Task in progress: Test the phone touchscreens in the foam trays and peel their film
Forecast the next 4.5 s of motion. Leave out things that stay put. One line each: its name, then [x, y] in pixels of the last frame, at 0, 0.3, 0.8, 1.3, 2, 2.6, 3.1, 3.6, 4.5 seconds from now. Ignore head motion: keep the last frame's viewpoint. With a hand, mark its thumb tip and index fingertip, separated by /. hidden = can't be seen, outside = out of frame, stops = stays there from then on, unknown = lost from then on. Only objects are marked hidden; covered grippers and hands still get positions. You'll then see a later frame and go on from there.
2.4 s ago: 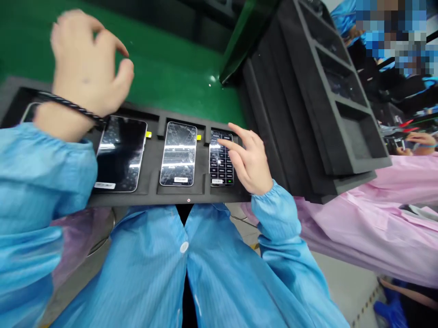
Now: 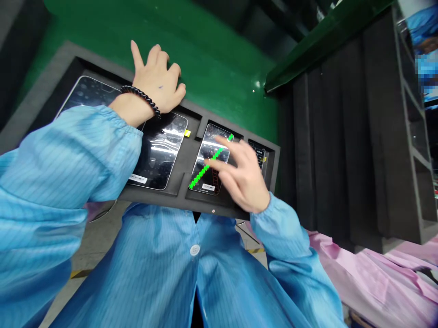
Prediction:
left hand: [187, 84]/[192, 80] [188, 83]/[193, 81] [187, 85]/[191, 79] [186, 86]/[190, 76] [187, 80]/[178, 72] [184, 83]/[180, 75] [183, 84]/[180, 77] [182, 83]/[176, 78] [181, 122]/[171, 105]
right hand: [216, 170]/[202, 163] [216, 130]/[209, 125] [216, 144]/[209, 135] [219, 168]/[211, 157] [223, 213]/[214, 199] [240, 149]/[233, 140] [268, 155]/[258, 140] [266, 170]/[261, 158] [264, 190]/[272, 166]

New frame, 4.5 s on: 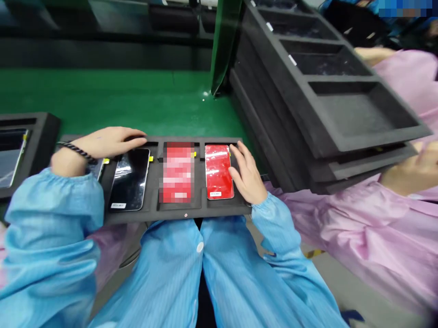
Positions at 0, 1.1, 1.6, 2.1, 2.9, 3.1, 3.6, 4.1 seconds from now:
left hand: [145, 144]/[142, 138] [165, 219]/[161, 212] [159, 228]/[163, 203] [158, 227]/[164, 203] [160, 222]/[164, 198] [159, 222]/[164, 197] stops
right hand: [230, 169]/[230, 147] [222, 210]/[212, 197] [219, 211]/[213, 197] [219, 210]/[212, 197] [220, 210]/[212, 189] stops

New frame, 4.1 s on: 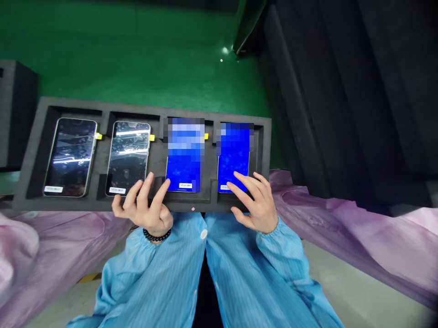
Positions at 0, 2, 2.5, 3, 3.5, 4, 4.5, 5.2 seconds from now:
smartphone with yellow-tabbed film: [234, 158] hidden [246, 156] [216, 214] [200, 264] [189, 263] [208, 227] [204, 212]

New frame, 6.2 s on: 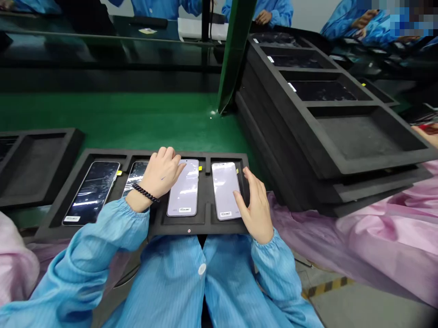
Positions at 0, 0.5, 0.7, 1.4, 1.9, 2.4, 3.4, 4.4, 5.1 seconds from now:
smartphone with yellow-tabbed film: [183, 188] [187, 191] [192, 191] [191, 237] [193, 250] [207, 234] [163, 180] [183, 190] [183, 190]
left hand: [184, 164]/[177, 165] [187, 160]/[184, 164] [194, 180]/[191, 172] [184, 218]/[188, 197] [183, 234]/[193, 206] [203, 213]/[208, 195] [157, 175]/[161, 172] [150, 219]/[163, 202] [159, 244]/[169, 212]
right hand: [237, 192]/[246, 168] [247, 210]/[244, 197] [248, 211]/[245, 199] [214, 220]/[212, 225] [224, 253]/[217, 248] [206, 190]/[208, 204] [271, 200]/[251, 187] [214, 214]/[212, 188] [221, 225]/[217, 206]

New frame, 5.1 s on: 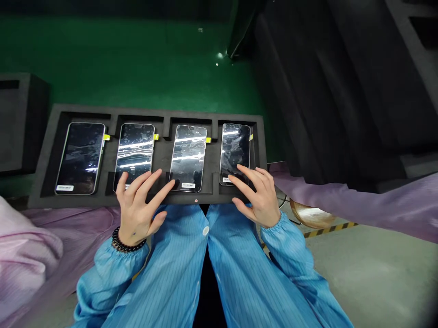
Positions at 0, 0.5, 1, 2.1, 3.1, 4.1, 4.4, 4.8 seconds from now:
left hand: [167, 214]/[174, 182] [169, 214]/[175, 183] [170, 212]/[177, 183] [169, 211]/[178, 185] [176, 174]/[178, 141] [193, 182]/[196, 156] [196, 184]/[200, 158] [198, 183]/[197, 155]
right hand: [232, 196]/[228, 177] [231, 196]/[225, 176] [231, 194]/[223, 178] [231, 195]/[225, 178] [263, 168]/[255, 152] [252, 176]/[251, 158] [249, 175]/[249, 153] [247, 174]/[257, 149]

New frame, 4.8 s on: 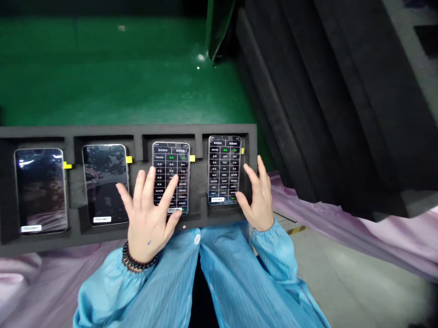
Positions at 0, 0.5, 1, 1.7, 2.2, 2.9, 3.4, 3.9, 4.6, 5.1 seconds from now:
black four-slot foam tray: [141, 181] [142, 184] [166, 166] stops
left hand: [182, 207]/[178, 178] [25, 196]/outside [32, 206]/[18, 190] [105, 179]/[43, 160] [77, 198]/[28, 171] [68, 223]/[80, 196] [35, 230]/[47, 189] [62, 210]/[64, 180] [71, 198]/[68, 171] [57, 211]/[61, 181]
right hand: [236, 190]/[244, 165] [228, 229]/[226, 209] [229, 175]/[221, 156] [176, 171]/[158, 167] [158, 172]/[138, 137] [149, 178]/[141, 166] unknown

